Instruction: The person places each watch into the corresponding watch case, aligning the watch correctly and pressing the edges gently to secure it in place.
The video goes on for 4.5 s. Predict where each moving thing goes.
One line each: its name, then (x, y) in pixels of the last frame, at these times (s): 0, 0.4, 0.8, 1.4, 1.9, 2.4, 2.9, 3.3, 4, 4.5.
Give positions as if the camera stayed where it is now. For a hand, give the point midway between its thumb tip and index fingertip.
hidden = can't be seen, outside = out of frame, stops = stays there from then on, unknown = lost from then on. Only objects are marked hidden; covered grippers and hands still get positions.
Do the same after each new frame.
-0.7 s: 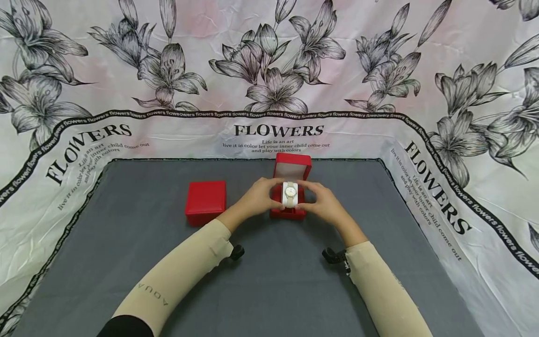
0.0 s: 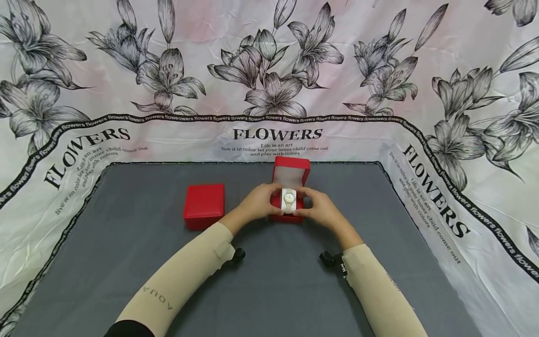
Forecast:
left hand: (288, 199) (288, 200) (289, 201) (289, 200) (289, 200) (289, 200) (287, 198) (279, 186) (279, 165) (282, 164)
right hand: (297, 200) (296, 202) (297, 202) (297, 201) (297, 201) (297, 201) (298, 199) (312, 193) (316, 172) (311, 168)

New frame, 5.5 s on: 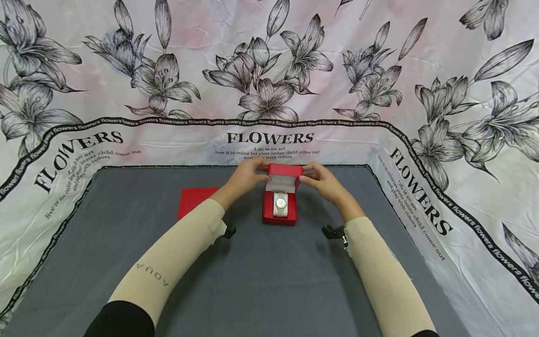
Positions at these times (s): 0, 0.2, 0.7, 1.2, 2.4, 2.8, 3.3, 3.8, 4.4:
left hand: (276, 173) (275, 175) (278, 175) (277, 178) (276, 185) (275, 186) (274, 190) (274, 192) (274, 195)
right hand: (305, 174) (304, 176) (304, 179) (304, 182) (304, 190) (303, 190) (303, 192) (303, 195) (302, 200)

